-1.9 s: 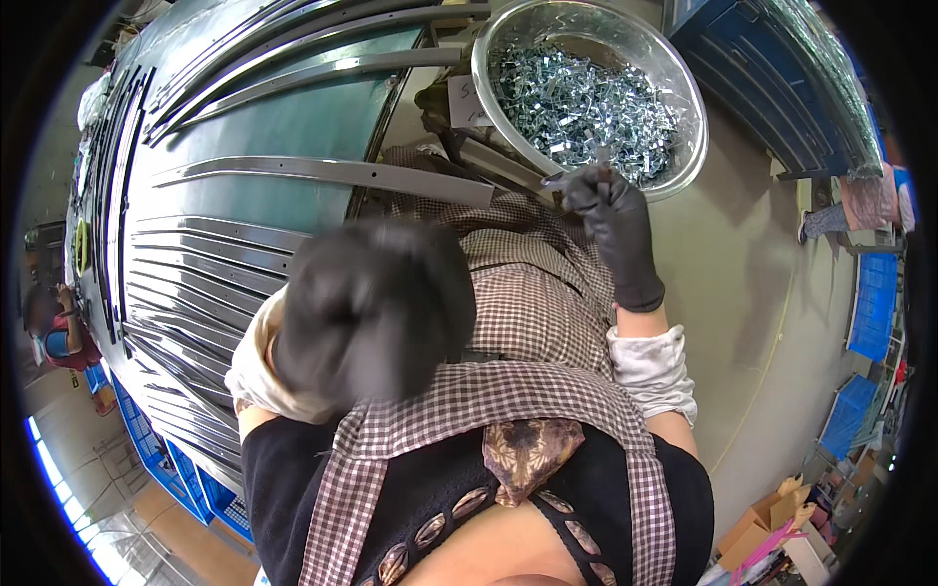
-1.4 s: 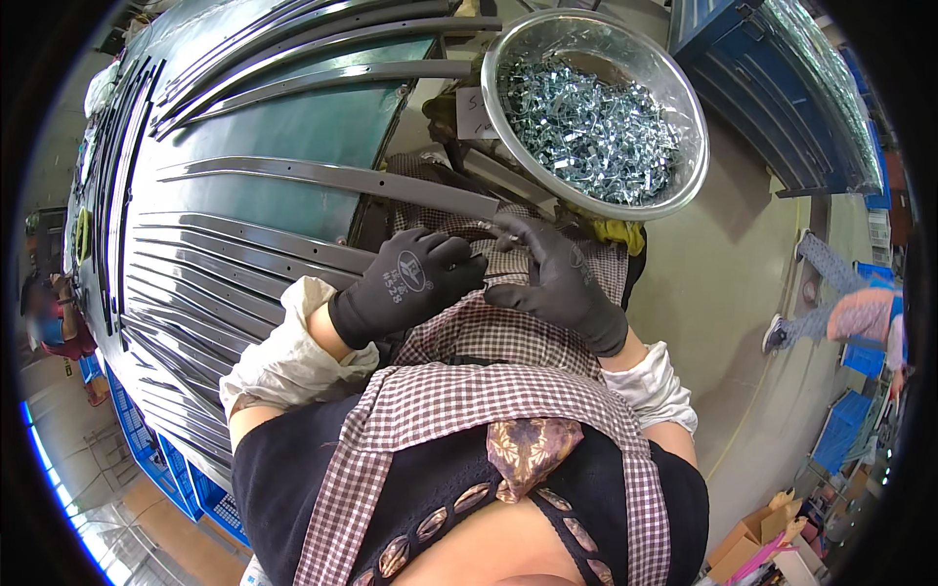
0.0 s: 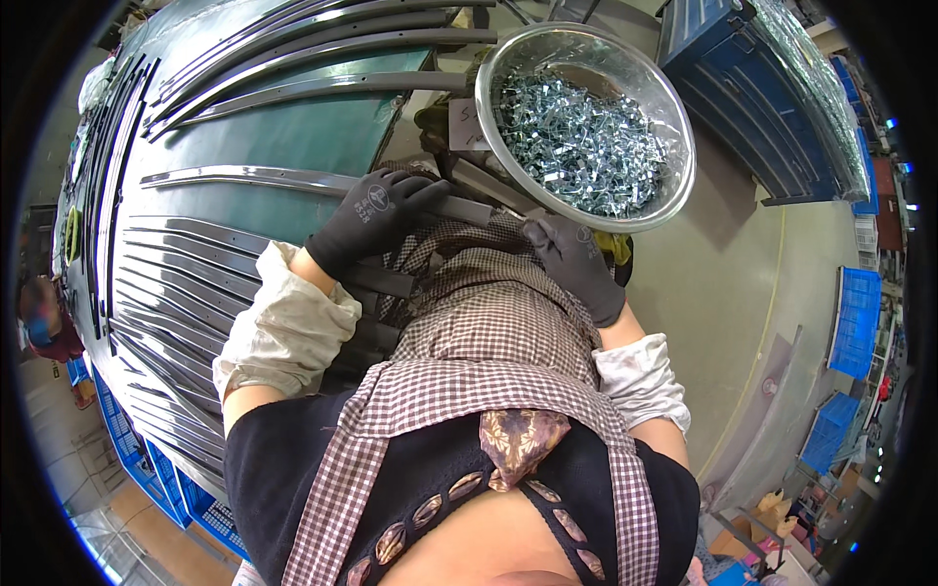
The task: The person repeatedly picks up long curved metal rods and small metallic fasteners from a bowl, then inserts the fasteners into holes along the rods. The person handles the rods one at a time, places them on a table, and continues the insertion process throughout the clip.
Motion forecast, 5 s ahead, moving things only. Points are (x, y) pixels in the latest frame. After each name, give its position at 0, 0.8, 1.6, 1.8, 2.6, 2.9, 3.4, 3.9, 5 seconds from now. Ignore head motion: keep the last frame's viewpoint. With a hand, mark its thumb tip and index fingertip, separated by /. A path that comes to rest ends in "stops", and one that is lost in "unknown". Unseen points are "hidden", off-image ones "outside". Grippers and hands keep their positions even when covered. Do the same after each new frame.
long curved dark metal rod: (311, 180) (291, 183) (236, 218) stops
long curved dark metal rod: (300, 89) (300, 89) (286, 88) (295, 102) (294, 132) (299, 133) (295, 133) (302, 136) (121, 144)
thin metal insertion tool: (516, 215) (555, 212) hidden hidden hidden hidden hidden hidden hidden
left hand: (430, 217)/(445, 187) (408, 212)/(421, 180) (376, 93)/(376, 61) (382, 110)/(379, 88) (389, 134)/(391, 117) (403, 143)/(411, 119) (399, 145)/(412, 118) (393, 147)/(408, 115) (130, 149)/(133, 141)
right hand: (525, 231)/(531, 232) (552, 215)/(565, 208) (601, 183)/(613, 161) (607, 184)/(620, 180) (597, 174)/(607, 172) (604, 166)/(613, 172) (597, 177)/(603, 177) (620, 176)/(625, 182) (619, 181)/(624, 189)

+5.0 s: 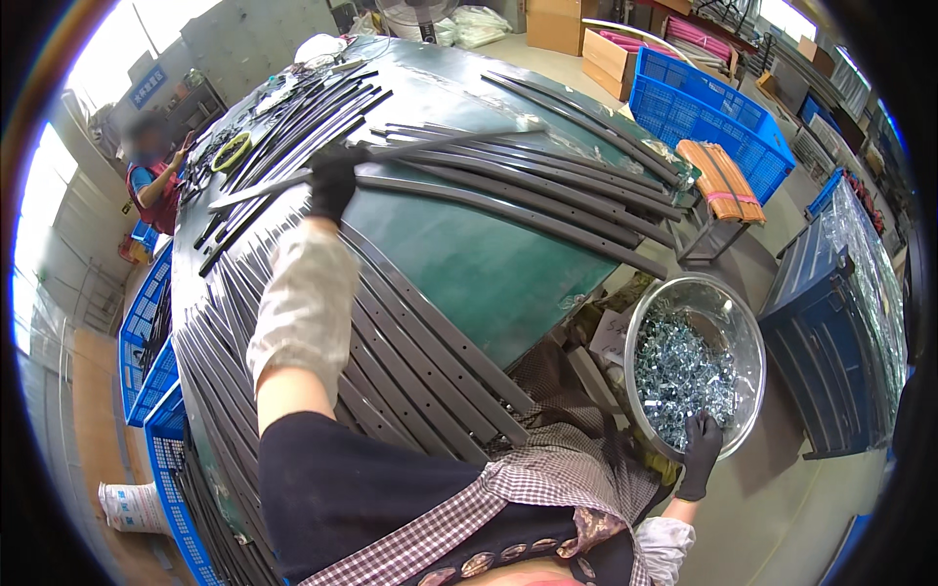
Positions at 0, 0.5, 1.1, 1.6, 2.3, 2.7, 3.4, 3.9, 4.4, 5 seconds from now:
long curved dark metal rod: (366, 154) (324, 158) (275, 166) stops
long curved dark metal rod: (506, 209) (516, 215) (527, 256) (517, 291) (522, 313) (522, 313) (508, 314) (500, 315) (500, 310) (485, 304)
thin metal insertion tool: hidden hidden (668, 433) (638, 432) (594, 427) (595, 422) (610, 410) (607, 406) (608, 417) (607, 418)
small silver clip fastener: hidden hidden (650, 430) (619, 436) (575, 435) (585, 419) (605, 401) hidden hidden hidden
left hand: (363, 161)/(369, 156) (505, 220)/(513, 202) (538, 275)/(551, 261) (514, 300)/(531, 287) (557, 435)/(585, 426) (558, 421)/(585, 418) (565, 379)/(591, 364) (557, 392)/(582, 379) (563, 388)/(592, 374) (551, 381)/(575, 369)
right hand: (694, 422)/(695, 429) (683, 418)/(684, 420) (661, 435)/(657, 437) (638, 434)/(636, 432) (584, 435)/(581, 423) (571, 444)/(577, 420) (604, 425)/(621, 405) (598, 414)/(602, 411) (612, 432)/(613, 431) (619, 428)/(627, 430)

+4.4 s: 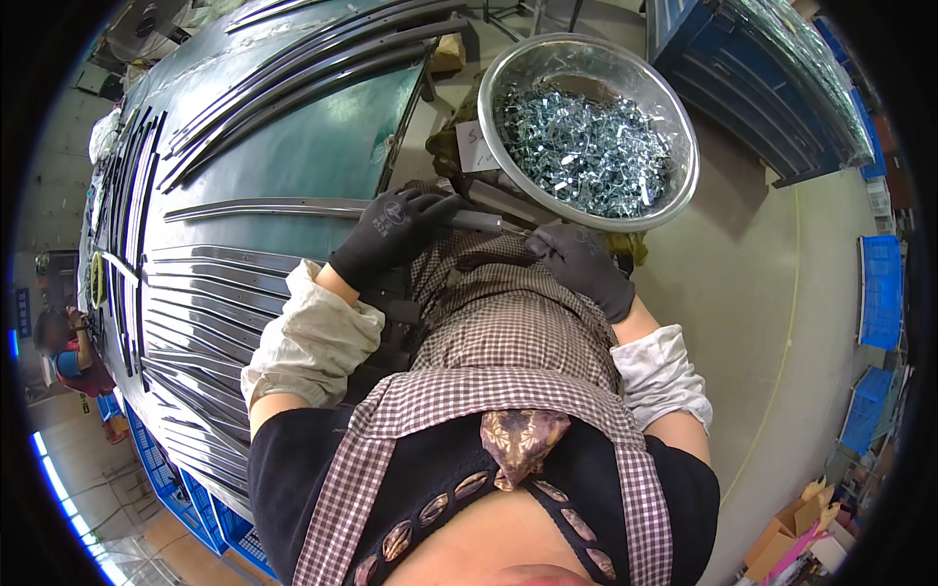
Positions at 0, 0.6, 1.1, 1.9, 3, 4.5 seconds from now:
long curved dark metal rod: (334, 207) (326, 211) (272, 237) stops
long curved dark metal rod: (286, 100) (286, 100) (286, 100) (326, 124) (353, 190) (347, 193)
thin metal insertion tool: (517, 230) (517, 233) hidden hidden (547, 217) (534, 218)
small silver clip fastener: hidden hidden hidden (616, 176) (552, 231) (521, 213)
left hand: (446, 232)/(462, 198) (429, 234)/(443, 206) (385, 160)/(383, 146) (375, 132)/(369, 110) (456, 277)/(460, 237) (450, 219)/(459, 188)
right hand: (532, 243)/(535, 242) (537, 235)/(549, 232) (601, 188)/(609, 163) (610, 168)/(618, 176) (523, 249)/(521, 246) (534, 234)/(539, 201)

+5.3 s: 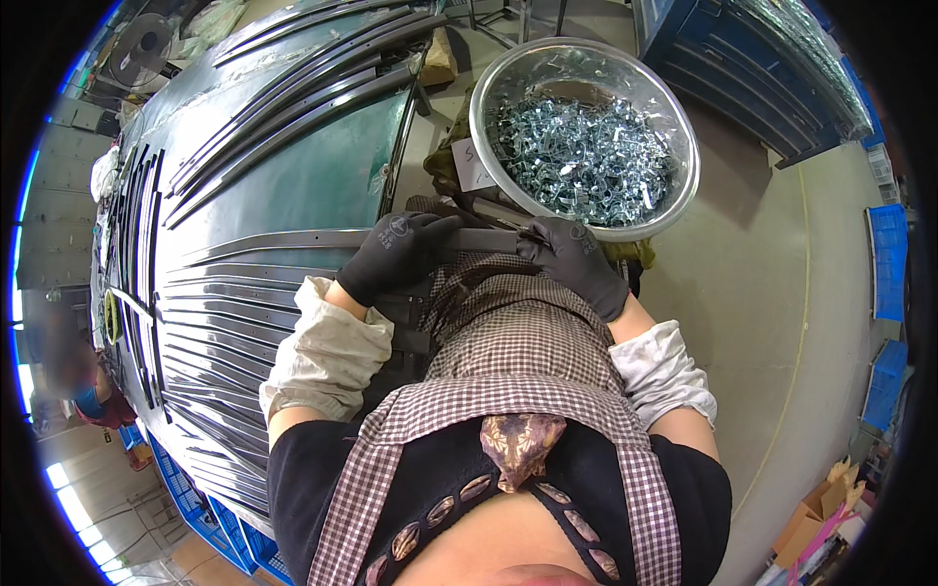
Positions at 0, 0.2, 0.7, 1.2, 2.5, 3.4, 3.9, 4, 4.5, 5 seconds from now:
long curved dark metal rod: (349, 239) (346, 229) (341, 227) (340, 227) (286, 260) stops
long curved dark metal rod: (287, 129) (287, 129) (287, 129) (287, 129) (287, 129) (293, 165) (307, 192) (315, 203) (338, 215) (338, 215)
thin metal insertion tool: (531, 239) (536, 232) (531, 235) (527, 235) hidden (609, 178) (587, 185) (578, 196) (505, 242) hidden
small silver clip fastener: hidden hidden hidden hidden hidden hidden (578, 177) (568, 188) (499, 251) (495, 261)
left hand: (445, 251)/(457, 221) (448, 234)/(458, 203) (447, 237)/(456, 206) (446, 241)/(456, 211) (347, 221)/(350, 224) (362, 149)/(354, 140) (383, 187)/(371, 178) (393, 203)/(383, 192) (500, 291)/(502, 252) (491, 280)/(492, 263)
right hand: (521, 247)/(523, 231) (552, 245)/(554, 232) (542, 251)/(553, 254) (538, 246)/(539, 241) (594, 205)/(601, 185) (602, 186)/(606, 189) (577, 201)/(579, 209) (567, 209)/(570, 214) (502, 266)/(495, 261) (508, 299)/(496, 242)

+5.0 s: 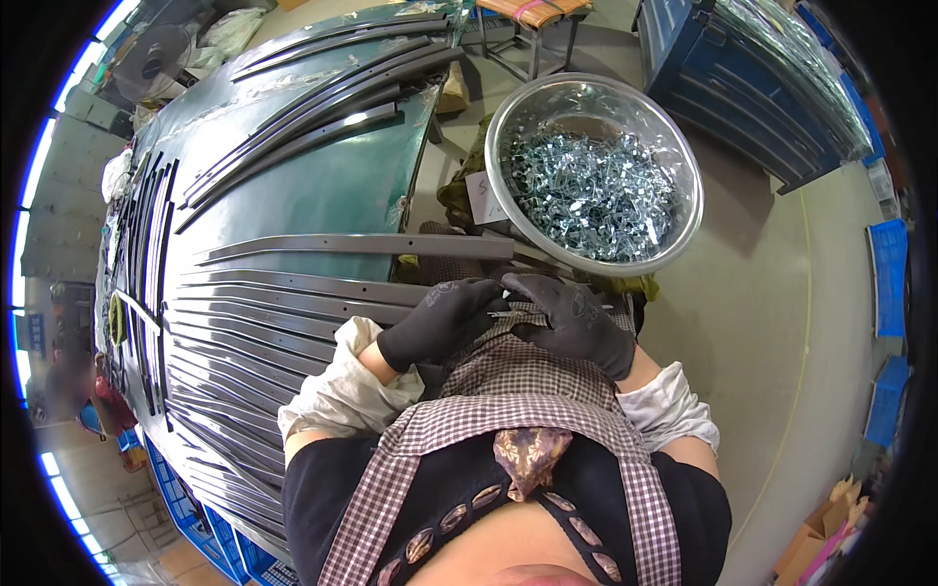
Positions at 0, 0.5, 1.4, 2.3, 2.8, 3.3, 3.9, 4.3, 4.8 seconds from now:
long curved dark metal rod: (358, 243) (358, 243) (362, 239) (342, 233) (340, 234) (341, 238) (349, 237) (358, 238) (360, 237)
thin metal insertion tool: hidden hidden (527, 238) (536, 237) (538, 241) (544, 248) (536, 250) (519, 253) (521, 253)
small silver clip fastener: (506, 294) (511, 273) (519, 241) hidden hidden hidden hidden hidden hidden
left hand: (502, 313)/(503, 296) (497, 299)/(501, 294) (457, 249)/(463, 222) (453, 241)/(460, 215) (453, 242)/(461, 215) (462, 250)/(469, 224) (458, 250)/(464, 227) (455, 255)/(460, 233) (459, 257)/(463, 236)
right hand: (517, 331)/(507, 276) (514, 318)/(518, 276) (524, 244)/(531, 235) (548, 245)/(559, 248) (547, 243)/(552, 248) (552, 251)/(561, 251) (540, 256)/(552, 259) (520, 263)/(534, 260) (525, 263)/(536, 267)

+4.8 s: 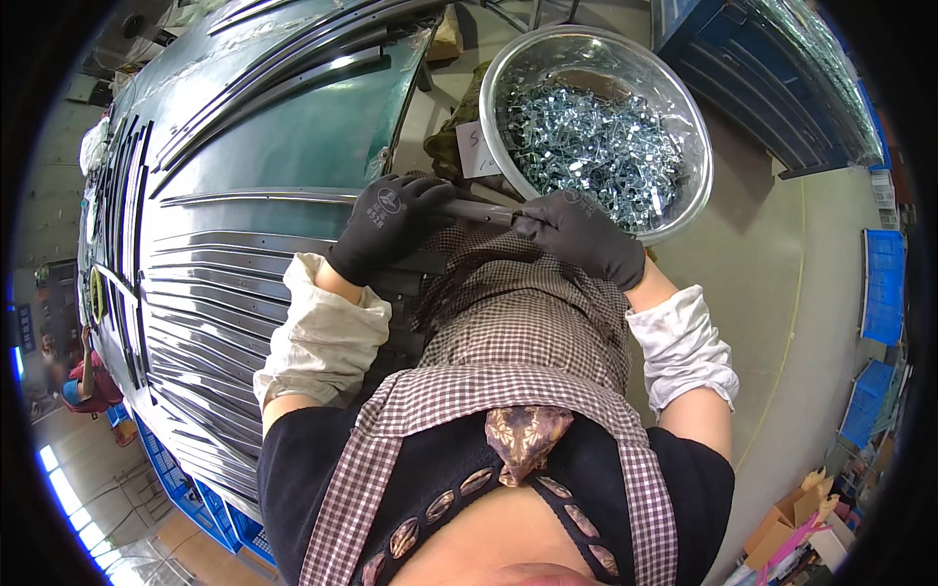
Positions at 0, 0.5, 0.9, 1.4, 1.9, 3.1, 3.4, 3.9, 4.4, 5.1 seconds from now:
long curved dark metal rod: (334, 195) (334, 195) (329, 188) (291, 206) (272, 259) (259, 270) stops
long curved dark metal rod: hidden hidden hidden hidden hidden (266, 78) (266, 78) (266, 78) (286, 76) (298, 144)
long curved dark metal rod: hidden hidden hidden hidden hidden (262, 66) (262, 66) (262, 66) (275, 64) (288, 108)
long curved dark metal rod: hidden hidden hidden hidden hidden (255, 59) (255, 59) (255, 59) (268, 57) (291, 84)
thin metal insertion tool: (514, 214) (527, 213) (537, 213) hidden hidden (524, 296) (533, 268) (522, 240) (534, 246) (542, 266)
small silver clip fastener: hidden hidden hidden hidden hidden (513, 302) (523, 277) (506, 246) (524, 249) (527, 265)
left hand: (445, 216)/(451, 193) (449, 225)/(454, 197) (442, 209)/(449, 181) (366, 184)/(367, 190) (353, 235)/(339, 246) (482, 316)/(496, 279) (511, 314)/(529, 280) (480, 249)/(503, 233) (342, 32)/(321, 19) (345, 123)/(317, 96)
right hand: (518, 225)/(529, 229) (519, 235)/(529, 254) (556, 222)/(569, 221) (582, 195)/(594, 173) (622, 167)/(624, 162) (512, 311)/(503, 275) (511, 286)/(499, 247) (496, 263)/(491, 246) (524, 267)/(528, 239) (527, 285)/(528, 253)

